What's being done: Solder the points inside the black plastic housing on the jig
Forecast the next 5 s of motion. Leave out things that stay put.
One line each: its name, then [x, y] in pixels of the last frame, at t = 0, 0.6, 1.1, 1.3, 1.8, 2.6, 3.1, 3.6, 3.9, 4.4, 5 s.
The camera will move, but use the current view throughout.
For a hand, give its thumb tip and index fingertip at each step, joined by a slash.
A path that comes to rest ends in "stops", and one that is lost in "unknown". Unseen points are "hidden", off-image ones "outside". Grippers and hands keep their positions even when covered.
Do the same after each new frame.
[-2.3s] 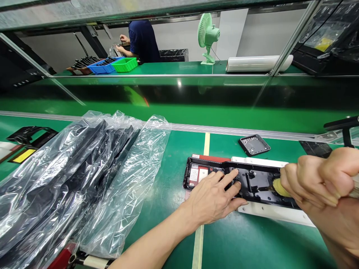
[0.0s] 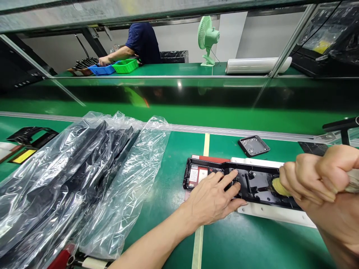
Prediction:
yellow-handled soldering iron: [282, 186] [283, 186] [285, 187] [286, 187] [286, 186] [286, 186] [288, 186] [304, 176] [297, 169] [284, 166] [304, 160]
right hand: outside/[338, 191] outside/[339, 190] outside/[338, 190] [353, 144]/[339, 190] [341, 144]/[342, 186] [352, 140]/[341, 188] outside/[347, 190] outside outside [335, 126]/[329, 157] [352, 115]/[310, 152]

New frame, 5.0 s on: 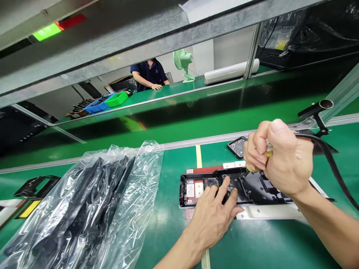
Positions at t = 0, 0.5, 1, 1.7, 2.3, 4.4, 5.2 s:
yellow-handled soldering iron: [259, 160] [268, 156] [267, 155] [263, 157] [264, 157] [274, 152] [265, 153]
left hand: [240, 207]/[235, 189] [232, 208]/[241, 198] [232, 208]/[242, 198] [243, 211]/[235, 188] [242, 212]/[236, 189] unknown
right hand: [275, 118]/[264, 151] [271, 126]/[262, 156] [267, 123]/[263, 156] [269, 120]/[263, 151] [265, 123]/[260, 154] [262, 129]/[267, 156] [266, 123]/[263, 154]

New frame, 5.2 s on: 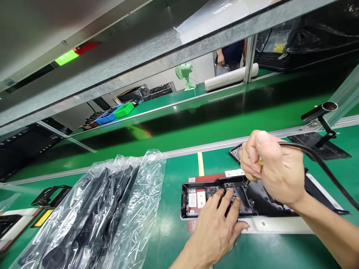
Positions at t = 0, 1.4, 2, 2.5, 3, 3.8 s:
yellow-handled soldering iron: [259, 164] [245, 172] [245, 173] [244, 172] [242, 173] [241, 174]
right hand: [257, 134]/[258, 165] [254, 130]/[255, 158] [256, 131]/[255, 159] [253, 130]/[257, 158] [251, 131]/[258, 158] [250, 132]/[257, 157]

